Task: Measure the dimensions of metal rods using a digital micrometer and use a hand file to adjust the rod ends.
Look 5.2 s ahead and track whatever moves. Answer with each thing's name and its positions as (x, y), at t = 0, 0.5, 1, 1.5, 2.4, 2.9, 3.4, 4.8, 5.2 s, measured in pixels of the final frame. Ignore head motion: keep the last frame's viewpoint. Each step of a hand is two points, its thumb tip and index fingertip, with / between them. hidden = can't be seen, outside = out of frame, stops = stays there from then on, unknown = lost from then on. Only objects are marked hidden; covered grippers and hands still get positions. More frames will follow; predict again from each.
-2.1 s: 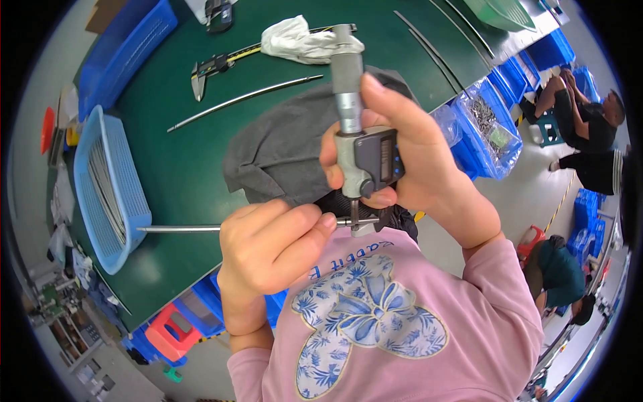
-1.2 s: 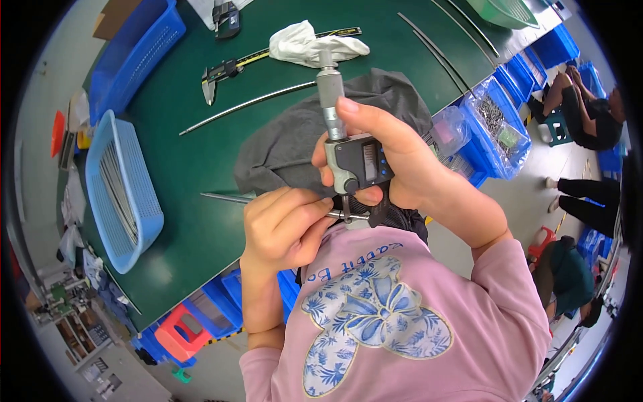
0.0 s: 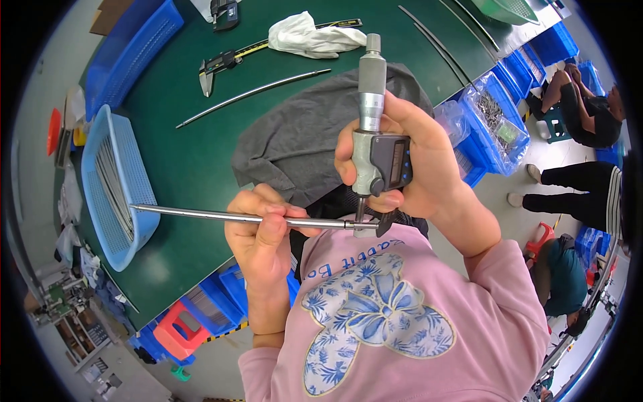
grey digital micrometer: (378, 149) (373, 149) (365, 149) (362, 149) (361, 148) (369, 146) (373, 144) stops
right hand: (385, 87)/(341, 148) (389, 83)/(336, 153) (386, 76)/(329, 156) (384, 80)/(328, 159) (377, 87)/(331, 154) (386, 76)/(333, 146) (390, 84)/(342, 149) (390, 85)/(335, 160) (394, 77)/(337, 149)

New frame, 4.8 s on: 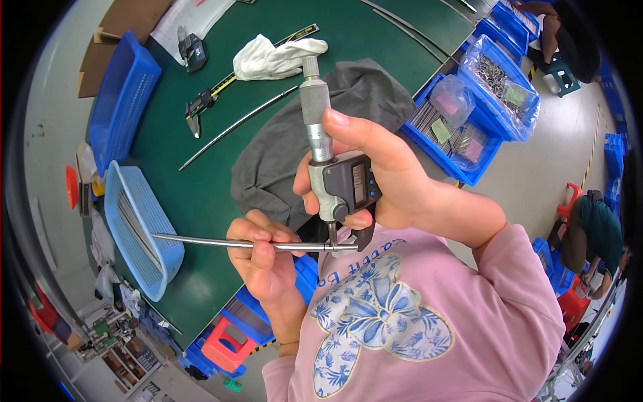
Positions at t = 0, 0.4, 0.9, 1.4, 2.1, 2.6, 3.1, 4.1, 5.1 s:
grey digital micrometer: (335, 169) (340, 163) (352, 21) (339, 14) stops
shiny metal rod: (254, 244) (255, 242) (260, 231) (265, 220) (320, 182) (316, 190) (318, 184) (323, 184) (323, 183)
flat grey hand file: (407, 24) (407, 24) (407, 24) (407, 24) (407, 24) (407, 24) outside (365, 121) (368, 121)
left hand: (260, 244)/(263, 235) (263, 240)/(265, 232) (268, 222)/(272, 219) (271, 211)/(276, 206) (360, 201)/(370, 202) (369, 168)/(366, 160) (367, 153)/(363, 146) (368, 153)/(364, 156) (367, 153)/(363, 159)
right hand: (333, 98)/(301, 186) (341, 84)/(303, 174) (333, 13)/(355, 17) (333, 54)/(345, 51) (397, 159)/(397, 163) (400, 137)/(403, 139) (433, 23)/(439, 24) (393, 163)/(395, 162) (394, 165)/(394, 164)

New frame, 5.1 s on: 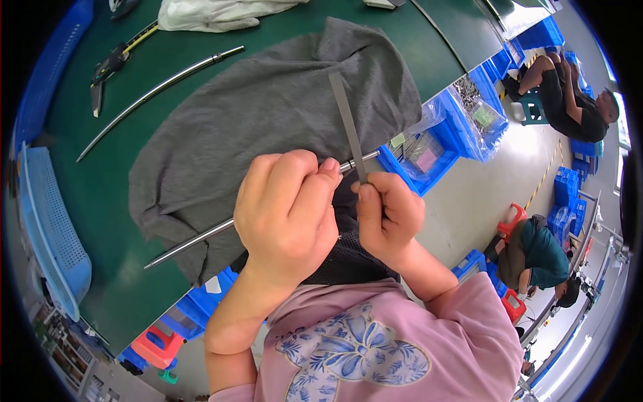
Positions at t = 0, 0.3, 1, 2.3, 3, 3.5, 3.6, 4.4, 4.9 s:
flat grey hand file: (349, 128) (345, 121) (345, 125) (399, 92) (334, 129) (377, 90) (376, 91) (385, 90) (393, 94)
left hand: (331, 170)/(325, 179) (329, 171)/(322, 183) (329, 171)/(322, 183) (323, 171)/(318, 182) (324, 173)/(319, 177) (321, 177)/(320, 188) (321, 178)/(321, 186) (324, 180)/(327, 173) (326, 173)/(321, 166)
right hand: (360, 186)/(361, 186) (358, 189)/(360, 188) (359, 183)/(361, 183) (395, 162)/(393, 162) (360, 188)/(361, 189) (369, 155)/(380, 165) (367, 157)/(379, 167) (378, 160)/(378, 163) (365, 169)/(373, 162)

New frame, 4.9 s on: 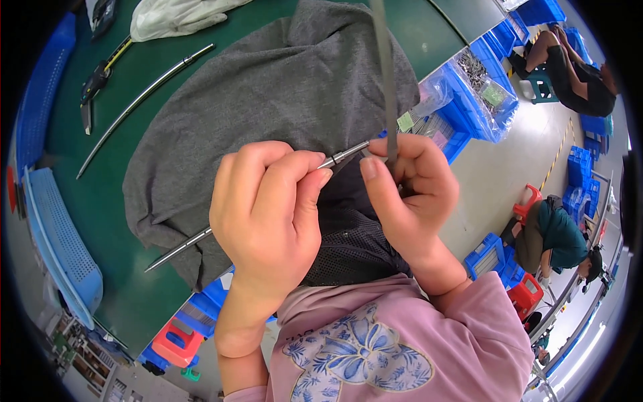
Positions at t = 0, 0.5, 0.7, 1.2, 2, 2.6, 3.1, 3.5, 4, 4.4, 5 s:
shiny metal rod: (255, 204) (259, 205) (259, 206) (255, 212) (256, 217) (257, 220) stops
flat grey hand file: (387, 75) (390, 73) (391, 73) (382, 127) (334, 126) (337, 122) (334, 126) (339, 128) (339, 125) (328, 107) (335, 120)
left hand: (321, 167)/(313, 161) (325, 171)/(314, 165) (325, 174)/(315, 167) (318, 178)/(320, 169) (326, 175)/(321, 177) stops
right hand: (364, 160)/(373, 152) (348, 156)/(374, 143) (352, 157)/(376, 145) (389, 186)/(377, 193) (360, 193)/(354, 201) (361, 188)/(357, 194) (363, 187)/(359, 197) (362, 189)/(361, 198) (361, 186)/(359, 194) (358, 181)/(356, 188) (360, 187)/(361, 195)

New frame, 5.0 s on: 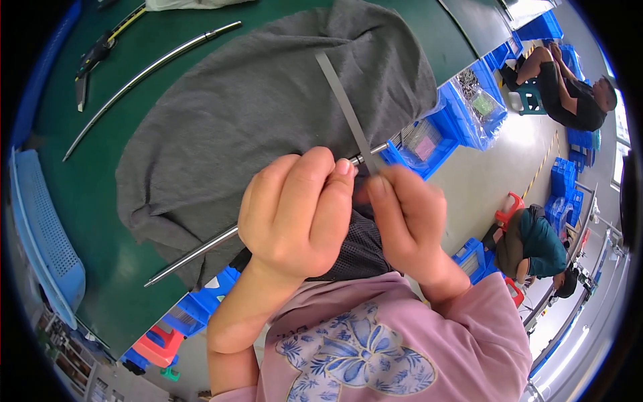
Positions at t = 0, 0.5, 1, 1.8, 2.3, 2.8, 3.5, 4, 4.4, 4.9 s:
shiny metal rod: (265, 214) (264, 215) (262, 220) (261, 221) (253, 228) (110, 237) (112, 232) (108, 234) (97, 244) (100, 247)
flat grey hand file: (349, 114) (341, 107) (337, 109) (393, 86) (416, 43) outside outside stops
white glove: (195, 3) (195, 3) (195, 3) (195, 3) (195, 3) (195, 3) (136, 82) (190, 107) (183, 100) (215, 108)
left hand: (339, 163)/(332, 171) (336, 163)/(328, 172) (334, 168)/(328, 179) (327, 173)/(324, 189) (325, 186)/(329, 168) (122, 151)/(113, 141) (133, 121)/(123, 116) (138, 123)/(128, 111) (131, 139)/(118, 116) (145, 156)/(141, 129)
right hand: (368, 182)/(367, 191) (366, 177)/(363, 187) (367, 188)/(365, 200) (394, 161)/(391, 172) (399, 138)/(408, 155) outside (118, 69)/(136, 60) (135, 61)/(180, 72) (146, 87)/(166, 100) (171, 93)/(191, 99)

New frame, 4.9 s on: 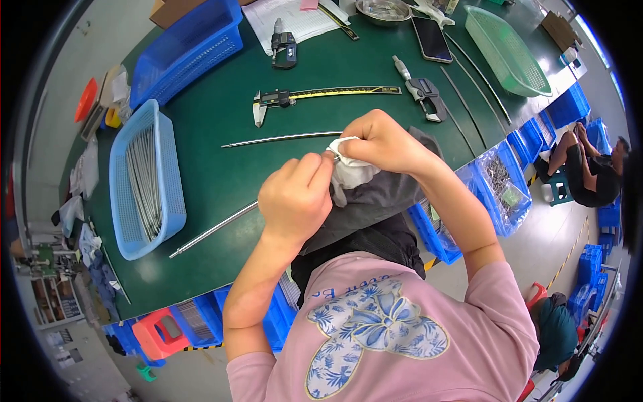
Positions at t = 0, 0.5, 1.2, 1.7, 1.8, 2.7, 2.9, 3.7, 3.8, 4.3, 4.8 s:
grey digital micrometer: (420, 88) (420, 88) (420, 88) (420, 88) (419, 89) (432, 109) (407, 172) (391, 188) (390, 189) (389, 193) (395, 194)
shiny metal rod: (264, 199) (298, 182) (297, 185) (270, 211) (275, 208) (266, 227) (282, 230) (290, 236) stops
white glove: (351, 164) (353, 135) (328, 126) (339, 92) stops
left hand: (321, 170)/(328, 158) (328, 160)/(324, 149) (327, 149)/(331, 151) (301, 179)/(301, 172) (304, 180)/(305, 172) (321, 225)/(327, 213) (335, 236)/(346, 223) (341, 252)/(354, 235) (342, 252)/(354, 235) (340, 255)/(355, 240) (330, 257)/(348, 240)
right hand: (343, 150)/(345, 156) (368, 128)/(352, 125) (332, 136)/(322, 119) (419, 92)/(420, 78) (428, 101)/(428, 82) (451, 86)/(412, 90) (440, 139)/(378, 144) (404, 129)/(366, 180) (406, 129)/(366, 180) (410, 127)/(361, 189) (395, 131)/(345, 198)

